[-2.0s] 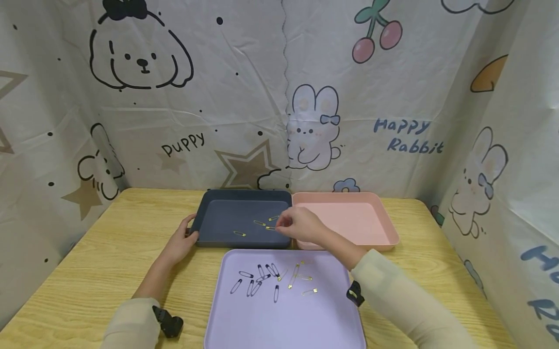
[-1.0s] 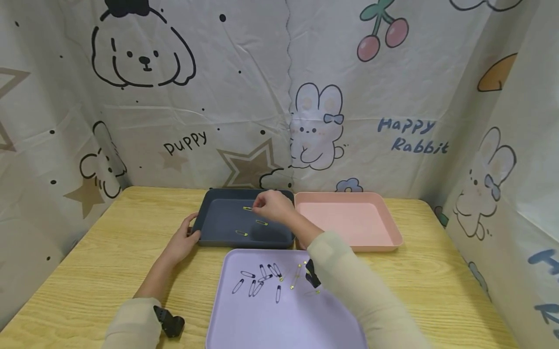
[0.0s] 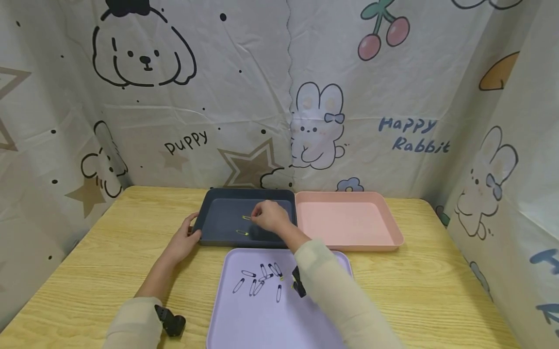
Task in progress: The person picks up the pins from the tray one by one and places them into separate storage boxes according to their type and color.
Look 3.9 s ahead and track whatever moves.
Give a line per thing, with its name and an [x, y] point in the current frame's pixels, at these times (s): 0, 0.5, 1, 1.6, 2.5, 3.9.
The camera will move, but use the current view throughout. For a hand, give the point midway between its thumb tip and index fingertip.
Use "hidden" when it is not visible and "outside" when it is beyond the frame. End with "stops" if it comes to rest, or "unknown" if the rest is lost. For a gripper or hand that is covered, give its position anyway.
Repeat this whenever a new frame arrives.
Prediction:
gold safety pin: [247, 218] [250, 224] [258, 229] stops
right hand: [253, 218] [254, 222] [257, 221] [267, 219] [280, 224] [309, 263]

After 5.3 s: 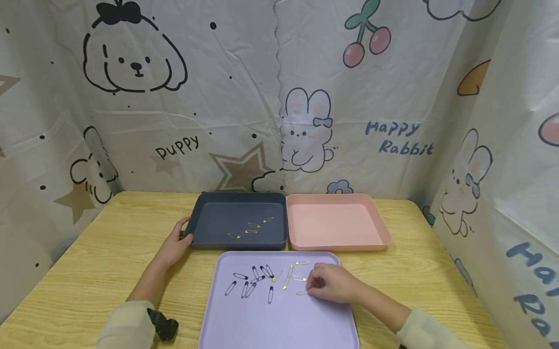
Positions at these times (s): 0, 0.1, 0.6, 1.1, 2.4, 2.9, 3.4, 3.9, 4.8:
gold safety pin: [302, 293] [302, 292] [300, 280] [299, 265] [285, 244] [275, 237] [269, 230] [264, 229] [263, 230]
right hand: [308, 289] [308, 289] [308, 283] [303, 270] [290, 245] [282, 236] [275, 229] [270, 229] [269, 230]

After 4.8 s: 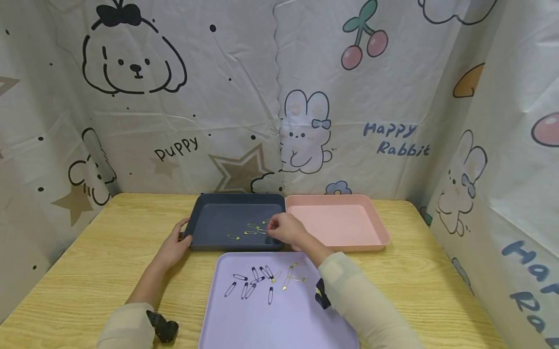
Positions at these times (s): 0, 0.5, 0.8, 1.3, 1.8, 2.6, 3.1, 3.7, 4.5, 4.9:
gold safety pin: [301, 264] [301, 264] [301, 264] [301, 264] [301, 264] [301, 264] [301, 264] [301, 264] [300, 262] [296, 252]
right hand: [269, 230] [269, 230] [269, 229] [269, 227] [272, 228] [291, 242] [303, 256] [305, 262] [303, 261] [298, 253]

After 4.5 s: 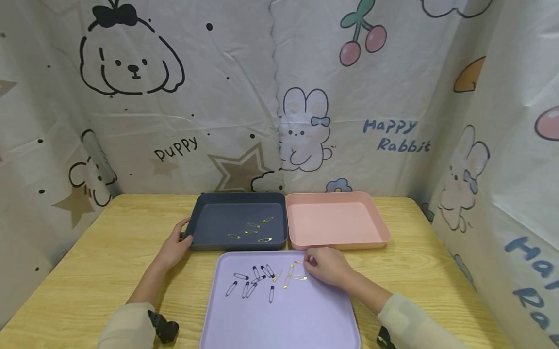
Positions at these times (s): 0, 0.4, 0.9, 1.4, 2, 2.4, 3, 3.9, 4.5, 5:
gold safety pin: [300, 261] [296, 251] [280, 233] [257, 218] [238, 212] [237, 215] [236, 219] [232, 231] stops
right hand: [304, 260] [299, 252] [285, 233] [263, 219] [244, 213] [242, 215] [241, 219] [241, 219] [253, 217] [265, 219]

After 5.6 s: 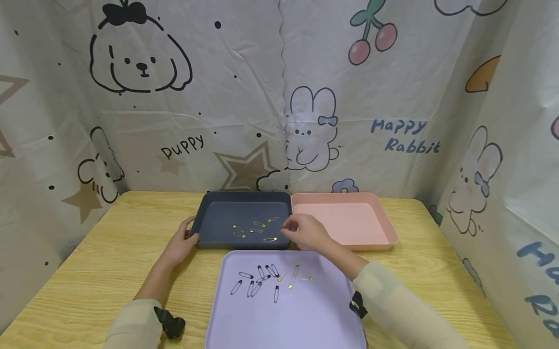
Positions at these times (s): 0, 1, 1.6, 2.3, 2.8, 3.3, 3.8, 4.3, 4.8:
gold safety pin: [304, 278] [304, 278] [304, 278] [303, 277] [302, 272] [299, 258] [294, 244] [293, 231] [291, 220]
right hand: [281, 229] [301, 264] [310, 275] [310, 274] [310, 271] [306, 257] [300, 244] [301, 233] [298, 222]

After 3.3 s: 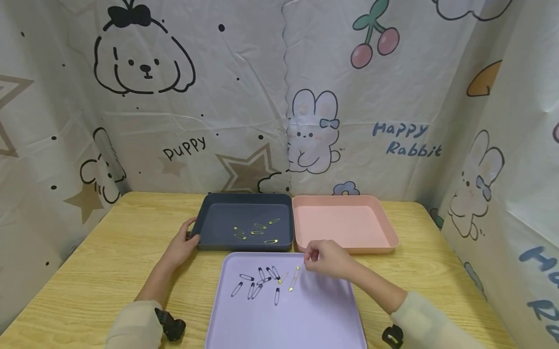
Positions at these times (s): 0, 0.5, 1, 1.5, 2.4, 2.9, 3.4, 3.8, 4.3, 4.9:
gold safety pin: [300, 260] [295, 247] [295, 233] [292, 222] [282, 208] [277, 207] [273, 205] [267, 203] [263, 205] [262, 210]
right hand: [307, 260] [301, 246] [303, 235] [300, 224] [288, 211] [284, 209] [280, 208] [274, 206] [269, 207] [268, 212]

